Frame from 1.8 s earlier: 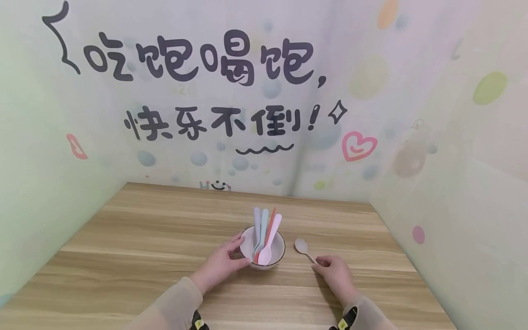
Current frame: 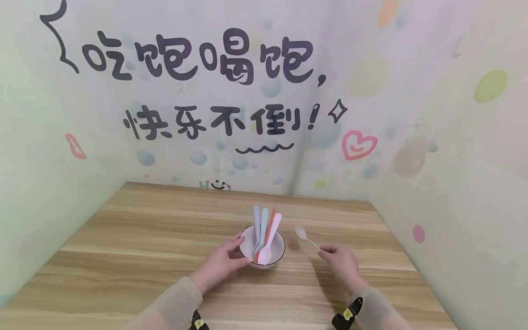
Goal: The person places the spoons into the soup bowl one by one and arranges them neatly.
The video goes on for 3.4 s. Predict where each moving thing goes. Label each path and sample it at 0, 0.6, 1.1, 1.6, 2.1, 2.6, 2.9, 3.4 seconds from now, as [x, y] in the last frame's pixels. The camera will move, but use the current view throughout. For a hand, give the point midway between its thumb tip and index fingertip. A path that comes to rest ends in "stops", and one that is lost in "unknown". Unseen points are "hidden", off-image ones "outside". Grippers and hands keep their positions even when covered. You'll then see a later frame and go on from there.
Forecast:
beige plastic spoon: [309, 240] [302, 234] [289, 238] [277, 246] [273, 248] stops
right hand: [317, 251] [312, 241] [300, 240] [289, 243] [284, 241] [281, 241] [279, 240] [277, 237]

